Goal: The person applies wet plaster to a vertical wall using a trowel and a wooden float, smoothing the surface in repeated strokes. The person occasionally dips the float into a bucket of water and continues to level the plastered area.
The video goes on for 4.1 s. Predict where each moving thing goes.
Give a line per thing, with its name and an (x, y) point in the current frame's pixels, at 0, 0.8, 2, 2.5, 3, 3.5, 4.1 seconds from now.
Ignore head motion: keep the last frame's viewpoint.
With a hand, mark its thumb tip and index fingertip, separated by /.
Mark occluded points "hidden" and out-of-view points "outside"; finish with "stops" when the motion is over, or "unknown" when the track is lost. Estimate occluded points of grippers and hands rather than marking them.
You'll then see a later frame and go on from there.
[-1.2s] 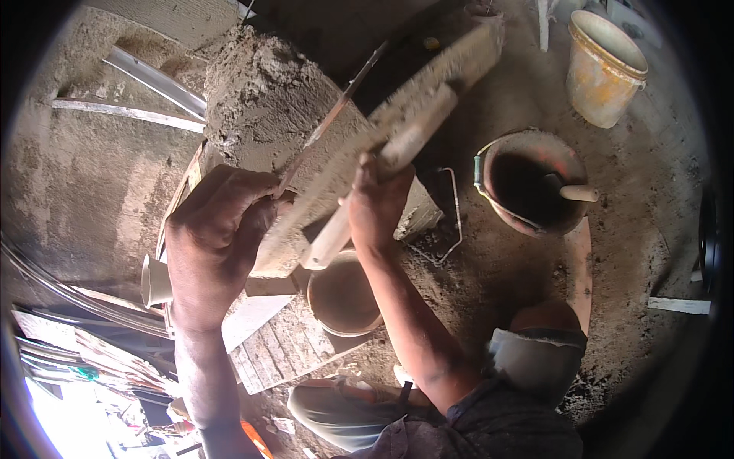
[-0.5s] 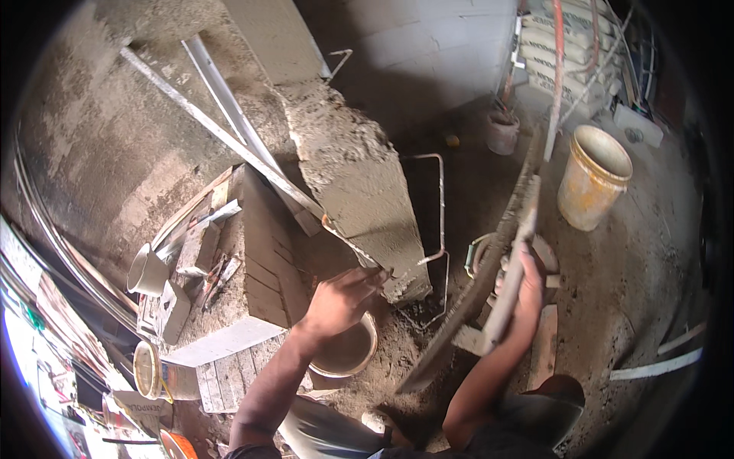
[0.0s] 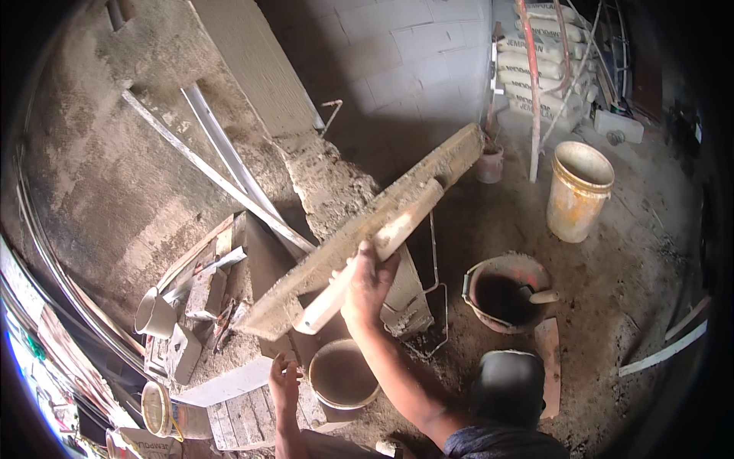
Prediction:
long wooden float: (361, 229) (363, 242) (355, 232) (360, 251) (357, 233) (342, 213) (374, 245)
left hand: (292, 363)/(284, 353) (304, 361)/(298, 353) (311, 356)/(304, 345) (312, 354)/(304, 344) (331, 352)/(325, 339) (332, 349)/(326, 336) (329, 342)/(323, 331)
right hand: (363, 244)/(370, 246) (373, 236)/(383, 235) (370, 236)/(384, 228) (376, 230)/(389, 230) (385, 224)/(387, 228) (396, 175)/(395, 183) (394, 237)/(399, 243)

